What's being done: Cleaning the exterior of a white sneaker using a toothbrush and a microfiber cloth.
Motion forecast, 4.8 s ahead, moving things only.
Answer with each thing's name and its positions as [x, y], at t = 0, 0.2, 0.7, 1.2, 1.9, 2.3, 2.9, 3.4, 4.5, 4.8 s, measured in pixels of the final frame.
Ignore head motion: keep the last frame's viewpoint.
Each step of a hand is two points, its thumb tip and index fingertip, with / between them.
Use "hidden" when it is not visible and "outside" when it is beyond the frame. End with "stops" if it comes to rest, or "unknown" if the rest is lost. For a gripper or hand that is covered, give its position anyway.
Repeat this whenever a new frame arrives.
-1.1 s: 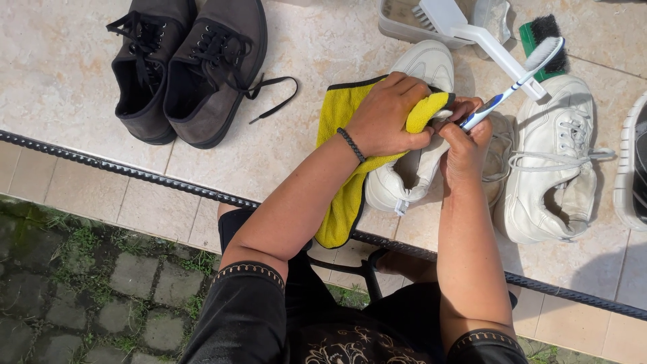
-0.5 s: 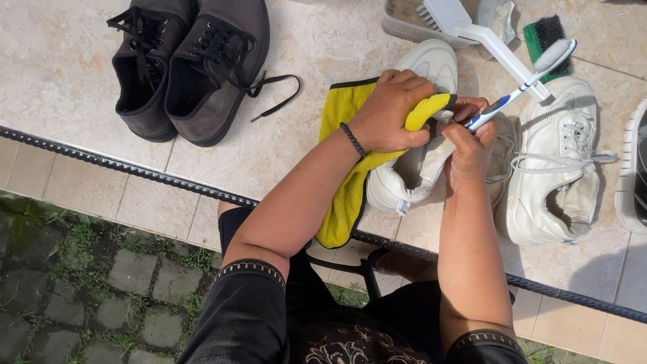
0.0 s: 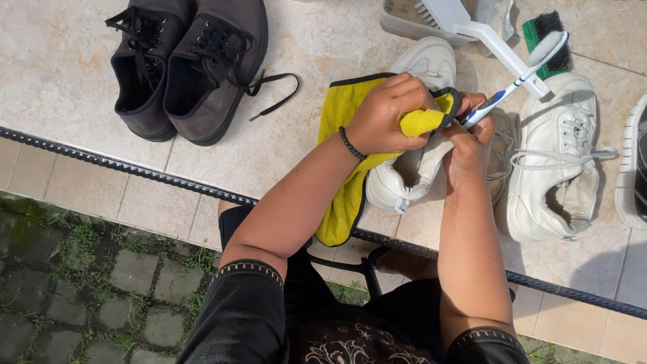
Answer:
yellow microfiber cloth: [350, 165] [350, 167] [353, 166] [362, 141] [351, 134] [349, 132] [344, 140] [377, 159] [378, 156] [372, 155]
blue and white toothbrush: [517, 84] [517, 98] [539, 92] [540, 91] [537, 92] [537, 92] [541, 93] [541, 93] [538, 94] [536, 91]
left hand: [431, 132]/[429, 116] [439, 132]/[428, 116] [407, 115]/[421, 99] [370, 53]/[369, 59] [427, 131]/[443, 82] [424, 139]/[443, 77] [422, 104]/[425, 90] [426, 101]/[445, 77] [443, 105]/[433, 73] [433, 90]/[438, 71]
right hand: [441, 123]/[461, 116] [444, 122]/[465, 116] [465, 122]/[472, 110] [474, 107]/[483, 105] [470, 104]/[476, 99] [470, 97]/[481, 95] [476, 94]/[492, 95] [486, 94]/[492, 96] [479, 100]/[497, 89] [474, 99]/[490, 92]

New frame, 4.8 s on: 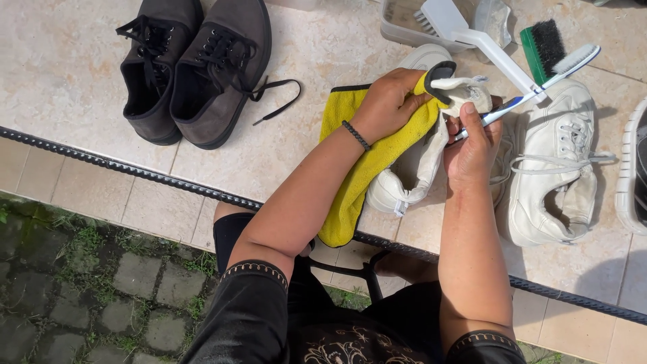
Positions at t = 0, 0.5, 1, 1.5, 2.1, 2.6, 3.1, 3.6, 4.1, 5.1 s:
blue and white toothbrush: [531, 95] [529, 95] [525, 92] [523, 92] [521, 92] [520, 99] [515, 101] [514, 94] [519, 60] [438, 27]
left hand: [431, 95]/[435, 75] [426, 99]/[428, 80] [424, 96]/[415, 84] [424, 98]/[441, 79] [420, 97]/[442, 79] [420, 91]/[441, 74] [427, 99]/[415, 72] [404, 93]/[412, 65] [406, 88]/[412, 72] [408, 97]/[406, 96]
right hand: [470, 103]/[486, 96] [465, 103]/[478, 102] [462, 102]/[472, 103] [460, 106]/[470, 102] [457, 107]/[468, 103] [464, 105]/[465, 109] [456, 104]/[456, 118] [458, 97]/[462, 118] [477, 76]/[481, 95] [449, 45]/[452, 38]

